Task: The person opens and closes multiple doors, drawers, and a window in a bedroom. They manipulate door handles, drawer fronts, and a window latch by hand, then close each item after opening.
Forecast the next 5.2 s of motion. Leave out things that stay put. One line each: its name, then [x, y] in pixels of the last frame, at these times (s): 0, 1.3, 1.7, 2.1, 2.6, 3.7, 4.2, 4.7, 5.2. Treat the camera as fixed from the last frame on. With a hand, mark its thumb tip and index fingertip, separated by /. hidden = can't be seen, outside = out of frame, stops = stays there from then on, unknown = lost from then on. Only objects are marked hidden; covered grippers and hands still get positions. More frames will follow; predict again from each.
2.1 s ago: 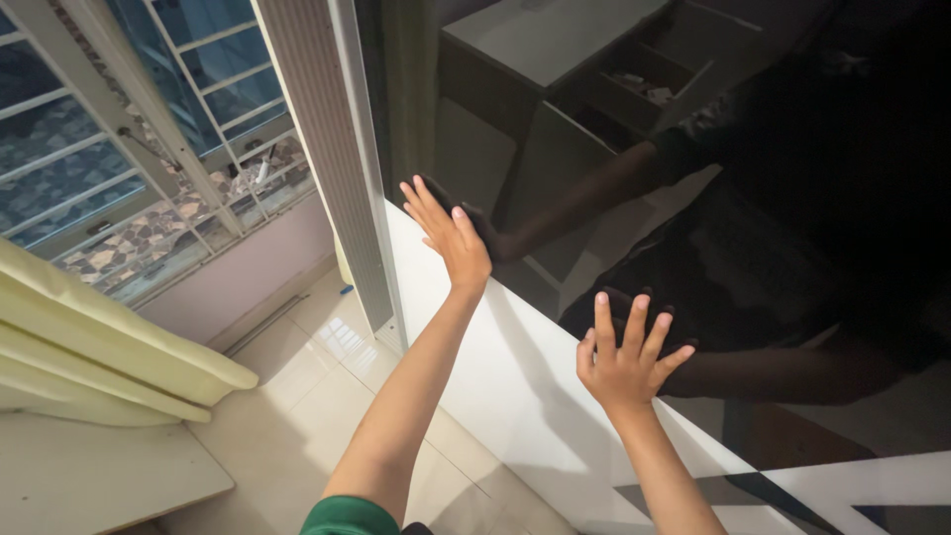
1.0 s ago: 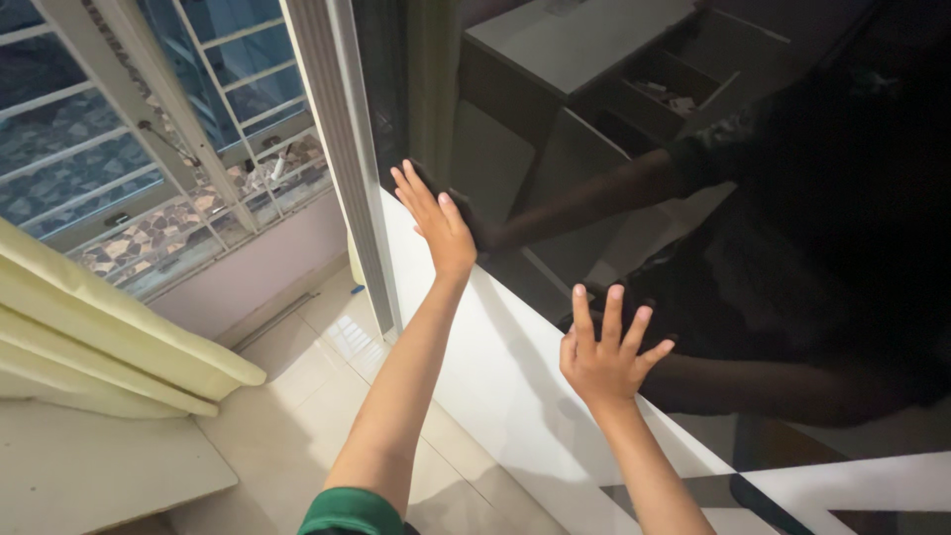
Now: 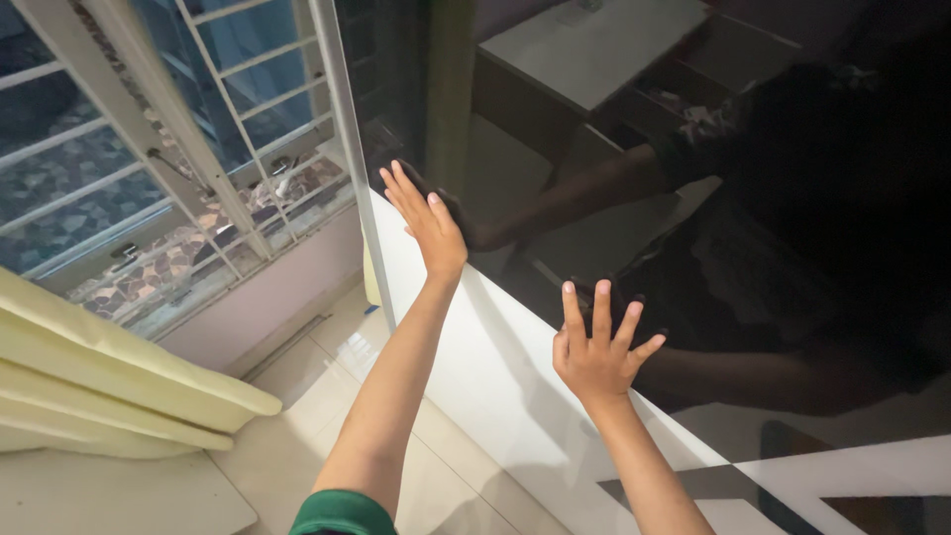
black and white sliding wardrobe door: [624, 253] [597, 265] [597, 265] [597, 265] [597, 265] hidden hidden hidden hidden
left hand: [431, 196]/[395, 164] [396, 187]/[364, 144] [307, 228]/[296, 191] [236, 248]/[219, 209] [221, 191]/[211, 159] [261, 230]/[264, 217] [271, 247]/[264, 216] [274, 245]/[267, 214] [269, 213]/[266, 211]
right hand: [577, 321]/[570, 282] [526, 301]/[538, 257] [412, 308]/[405, 258] [337, 276]/[317, 230] [290, 219]/[267, 177] [305, 233]/[298, 206] [314, 235]/[309, 208] [301, 216]/[296, 197] [282, 184]/[276, 170]

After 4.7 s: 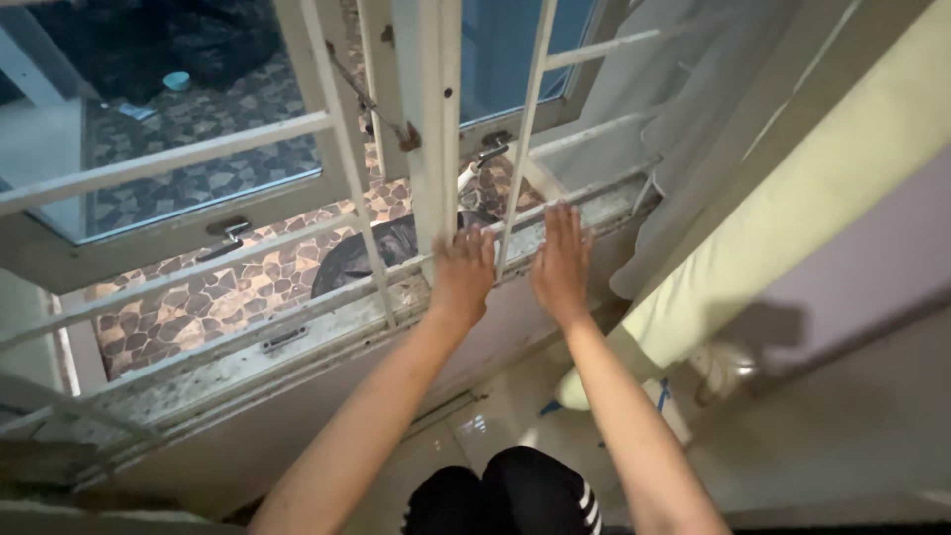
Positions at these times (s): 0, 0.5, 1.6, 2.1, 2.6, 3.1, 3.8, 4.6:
cream-framed glass window sash: [523, 62] [523, 62] [504, 35] [508, 25] [515, 38] [536, 47] [566, 78] [546, 102]
left hand: [476, 289]/[486, 229] [485, 226]/[481, 221] [437, 140]/[420, 105] [456, 144]/[448, 99] [478, 170]/[470, 173] [484, 190]/[474, 174] [498, 237]/[496, 227] [559, 237]/[556, 207]
right hand: [543, 247]/[550, 206] [513, 179]/[510, 151] [468, 126]/[472, 69] [481, 120]/[472, 72] [490, 131]/[480, 83] [507, 160]/[499, 101] [527, 171]/[523, 126] [613, 263]/[619, 242]

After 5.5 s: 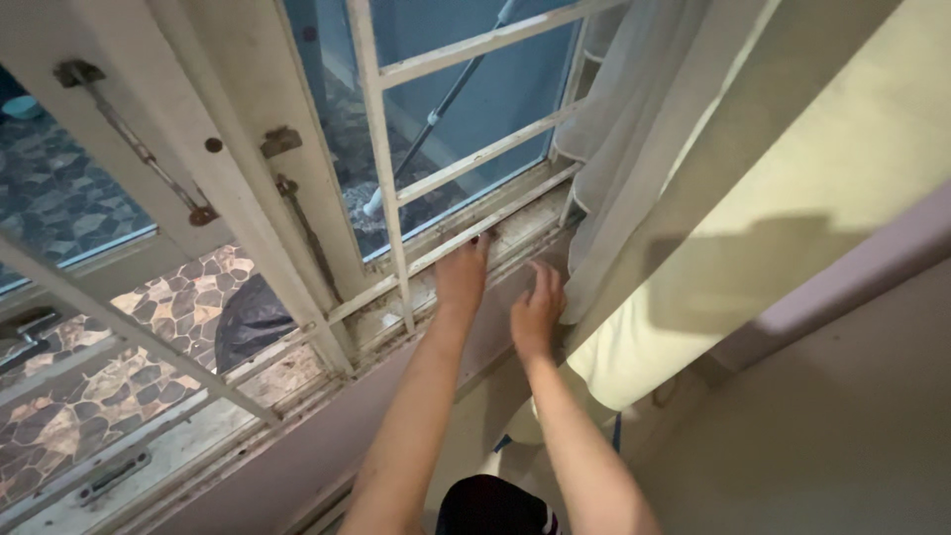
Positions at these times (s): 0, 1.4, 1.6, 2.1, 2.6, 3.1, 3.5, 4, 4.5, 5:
cream-framed glass window sash: [446, 119] [477, 53] stops
cream-framed glass window sash: [59, 193] [59, 193] [59, 193] [59, 193] [59, 193] [59, 193] [59, 193] [59, 193] outside outside
metal window stay hook: [140, 146] [140, 146] [140, 146] [140, 146] [140, 146] [140, 146] [140, 146] [70, 115] [87, 125] [56, 123]
left hand: [475, 255]/[480, 232] [504, 297]/[512, 272] [477, 325]/[493, 294] [351, 385]/[373, 354] [79, 455]/[54, 388] [79, 437]/[21, 372] [81, 423]/[26, 366] [85, 253]/outside [42, 164]/outside [31, 163]/outside
right hand: [526, 294]/[529, 262] [531, 293]/[547, 260] [511, 290]/[530, 252] [427, 315]/[425, 262] [274, 345]/[223, 283] [215, 282]/[135, 227] [150, 171]/[135, 133] [170, 158]/[143, 106] [166, 157]/[172, 154] [170, 148]/[172, 155]

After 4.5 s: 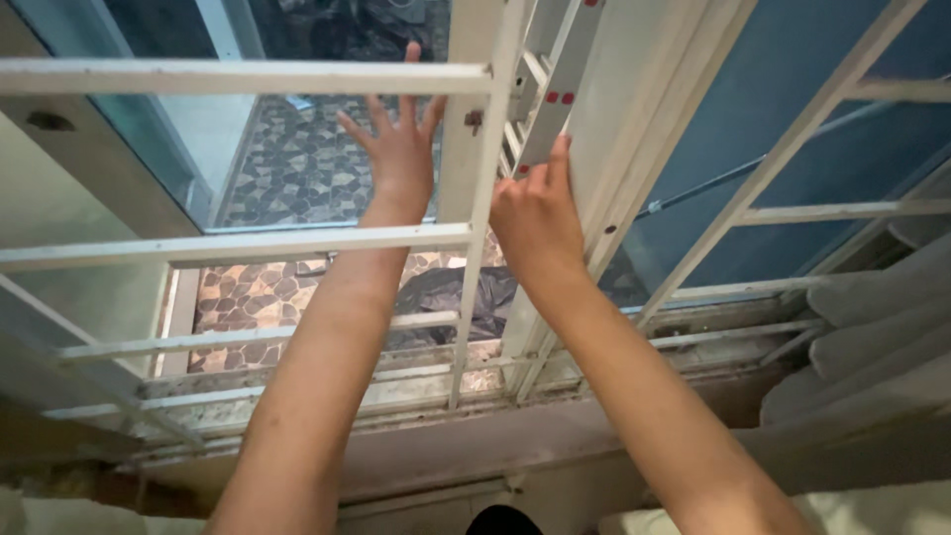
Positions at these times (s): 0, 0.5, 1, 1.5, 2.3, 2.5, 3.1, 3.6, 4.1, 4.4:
cream-framed glass window sash: [290, 134] [282, 135] [279, 138] [278, 146] [248, 224] [223, 271] [223, 271] [274, 242] [276, 261] [277, 276]
metal window stay hook: [502, 166] [497, 163] [465, 193] [466, 265] [497, 326] stops
left hand: [412, 158]/[444, 78] [408, 156]/[446, 67] [409, 153]/[446, 68] [407, 174]/[444, 83] [411, 220]/[399, 120] [393, 232]/[371, 166] [357, 429]/[366, 420] [334, 358]/[315, 328] [330, 375]/[320, 344] [324, 390]/[318, 367]
right hand: [519, 196]/[522, 194] [524, 191]/[521, 195] [508, 225]/[497, 209] [490, 250]/[475, 229] [530, 333]/[508, 292] [519, 363]/[503, 328] [462, 410]/[465, 359] [457, 406]/[469, 354] [468, 404]/[477, 351] [467, 404]/[474, 354]

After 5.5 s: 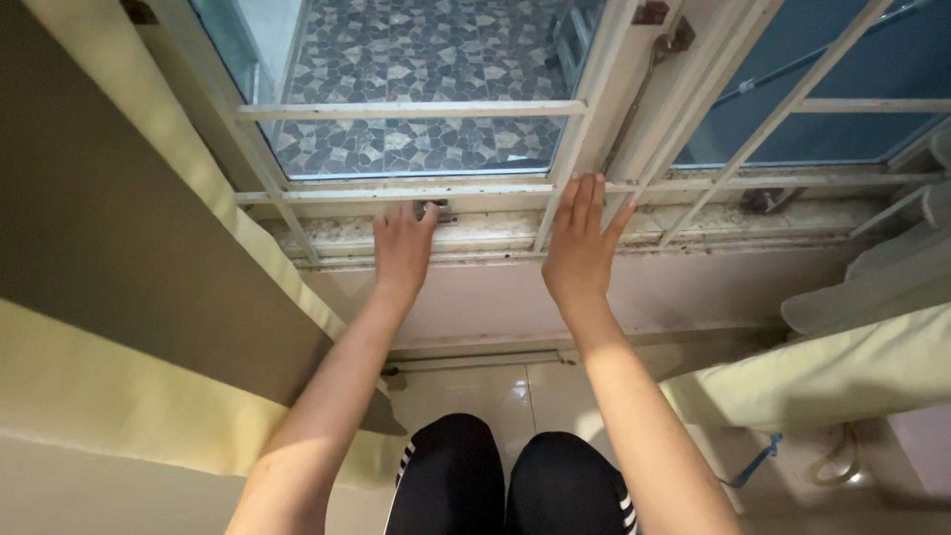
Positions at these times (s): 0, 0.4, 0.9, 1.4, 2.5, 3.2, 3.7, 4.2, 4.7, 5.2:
left hand: [420, 225]/[429, 208] [407, 216]/[425, 211] [450, 262]/[463, 244] [426, 266]/[411, 208] [501, 160]/[503, 100] [505, 186]/[496, 106] [523, 291]/[478, 112] unknown
right hand: [567, 238]/[580, 179] [567, 239]/[578, 181] [567, 231]/[574, 179] [567, 229]/[572, 182] [562, 161]/[578, 99] [568, 196]/[578, 120] [631, 206]/[624, 143] unknown

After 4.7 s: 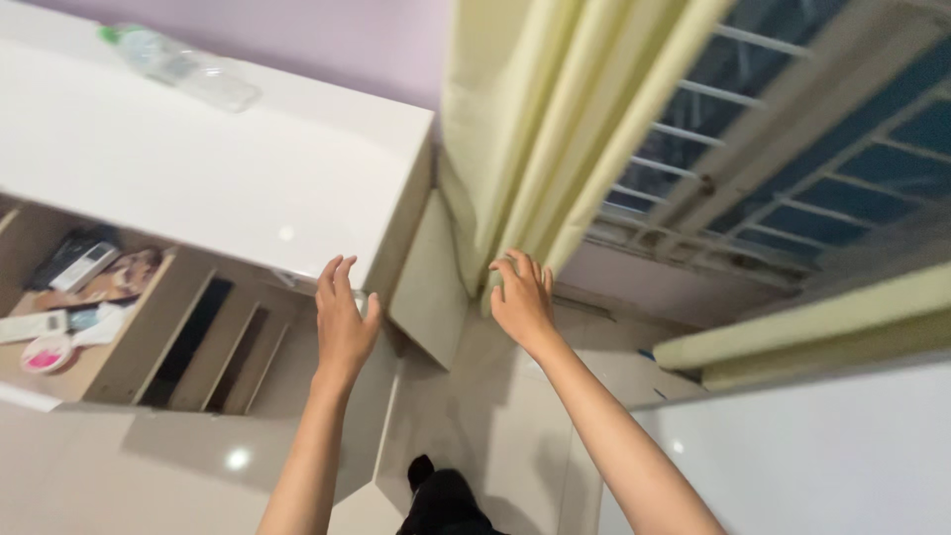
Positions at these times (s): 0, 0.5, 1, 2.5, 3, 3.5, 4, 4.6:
white cabinet door: [364, 431] [364, 431] [364, 431] [327, 404] [307, 391] [290, 378] [269, 361] [260, 337]
left hand: [373, 297]/[352, 258] [299, 309]/[250, 268] [277, 327]/[219, 302] [324, 393]/[303, 410] [302, 384]/[261, 403] [287, 366]/[240, 379] [263, 352]/[232, 345] [204, 358]/[185, 320]
right hand: [498, 291]/[495, 270] [374, 292]/[360, 262] [353, 299]/[330, 272] [352, 308]/[321, 261] [353, 315]/[320, 261] [355, 319]/[320, 261] [322, 317]/[315, 257] [280, 309]/[242, 251]

